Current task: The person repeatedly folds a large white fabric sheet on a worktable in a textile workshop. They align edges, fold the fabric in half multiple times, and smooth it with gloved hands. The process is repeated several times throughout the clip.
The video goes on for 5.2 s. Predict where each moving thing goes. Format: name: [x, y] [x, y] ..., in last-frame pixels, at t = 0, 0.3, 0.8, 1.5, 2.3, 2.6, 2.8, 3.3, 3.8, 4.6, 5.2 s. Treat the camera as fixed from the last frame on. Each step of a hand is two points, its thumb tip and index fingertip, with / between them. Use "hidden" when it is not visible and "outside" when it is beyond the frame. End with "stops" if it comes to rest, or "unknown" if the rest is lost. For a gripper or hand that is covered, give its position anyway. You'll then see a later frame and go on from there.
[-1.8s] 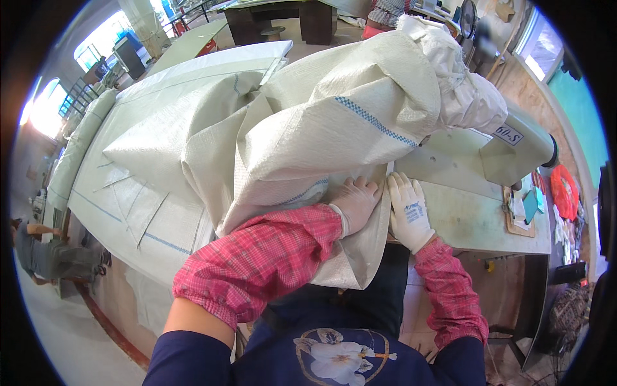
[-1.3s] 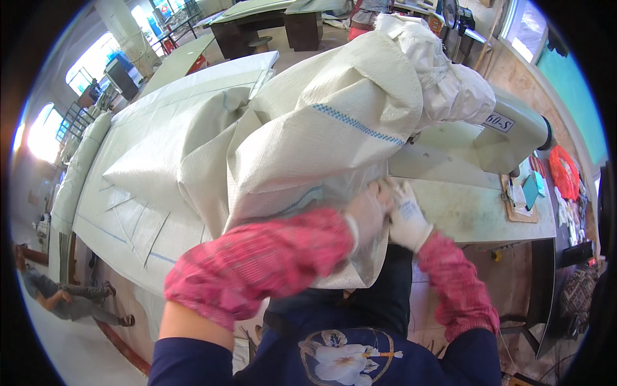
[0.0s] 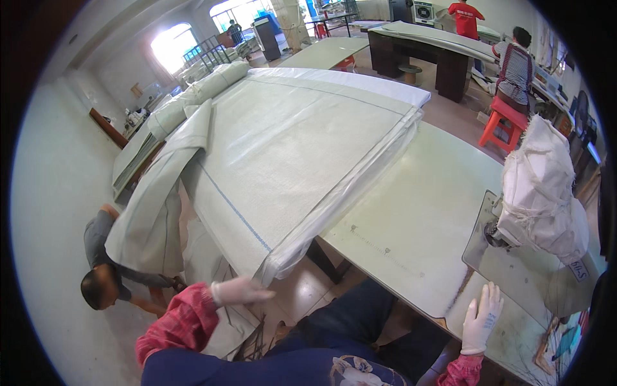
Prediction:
white woven sack with blue stripes: [289, 154] [294, 138] [307, 160] [342, 176] [366, 166] [349, 162] [356, 163] [361, 167] [371, 169] [402, 190] [375, 249]
left hand: [267, 298]/[261, 301] [328, 191]/[316, 184] [372, 190]/[374, 198] [391, 196]/[401, 189] [468, 194]/[470, 179] [472, 194]/[473, 178] [476, 190]/[475, 175] [477, 199]/[470, 195] [477, 216]/[476, 214] [446, 178]/[430, 183] outside
right hand: [475, 304]/[486, 288] [476, 308]/[485, 293] [479, 303]/[493, 289] [447, 261]/[443, 261] [386, 314]/[382, 310] [447, 295]/[447, 294] [470, 248]/[461, 256] [425, 294]/[444, 277] [411, 330]/[437, 307] [477, 246]/[483, 244] [326, 347]/[323, 333]

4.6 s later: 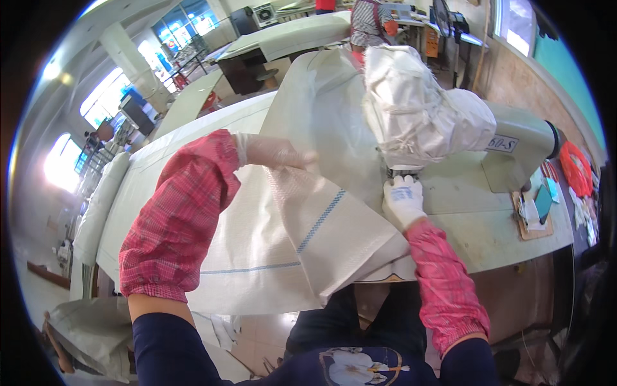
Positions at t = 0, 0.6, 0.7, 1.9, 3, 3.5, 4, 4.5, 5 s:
white woven sack with blue stripes: [280, 198] [229, 273] [208, 294] [271, 233] [276, 233] [263, 176] [288, 205] [277, 233] [276, 239]
left hand: [308, 163]/[302, 175] outside outside [362, 294]/[380, 271] [367, 305]/[388, 295] [294, 212]/[282, 206] [422, 332]/[443, 304] [368, 282]/[373, 252] [375, 310]/[391, 292]
right hand: [386, 194]/[392, 188] [292, 363]/[283, 354] [300, 261]/[286, 236] [380, 298]/[380, 294] [386, 315]/[401, 287] [387, 220]/[391, 211] [360, 333]/[350, 320] [402, 317]/[401, 311] [401, 316]/[416, 286]

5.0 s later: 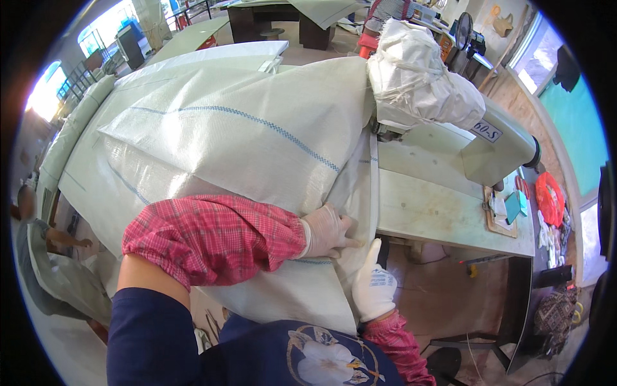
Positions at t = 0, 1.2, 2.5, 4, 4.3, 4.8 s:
white woven sack with blue stripes: [251, 164] [260, 127] [249, 163] [273, 97] [273, 115] [262, 130]
left hand: [337, 257]/[356, 243] [379, 245]/[393, 226] [333, 264]/[352, 255] [297, 281]/[314, 268] [266, 284]/[260, 277] [295, 210]/[312, 193]
right hand: [363, 270]/[382, 242] [325, 313]/[323, 300] [362, 267]/[372, 248] [351, 223]/[353, 204] [298, 267]/[301, 264] [371, 270]/[356, 264]

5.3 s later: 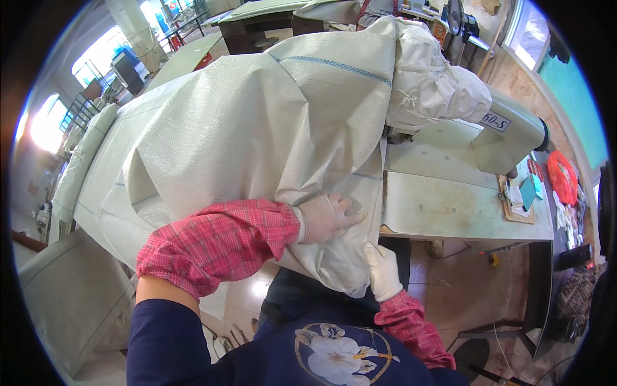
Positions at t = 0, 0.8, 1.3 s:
white woven sack with blue stripes: [265, 154] [266, 135] [263, 101]
left hand: [338, 230]/[359, 217] [318, 176]/[329, 165] [286, 136]/[288, 131]
right hand: [364, 244]/[356, 251] [376, 259]/[390, 228] [388, 157]/[392, 150]

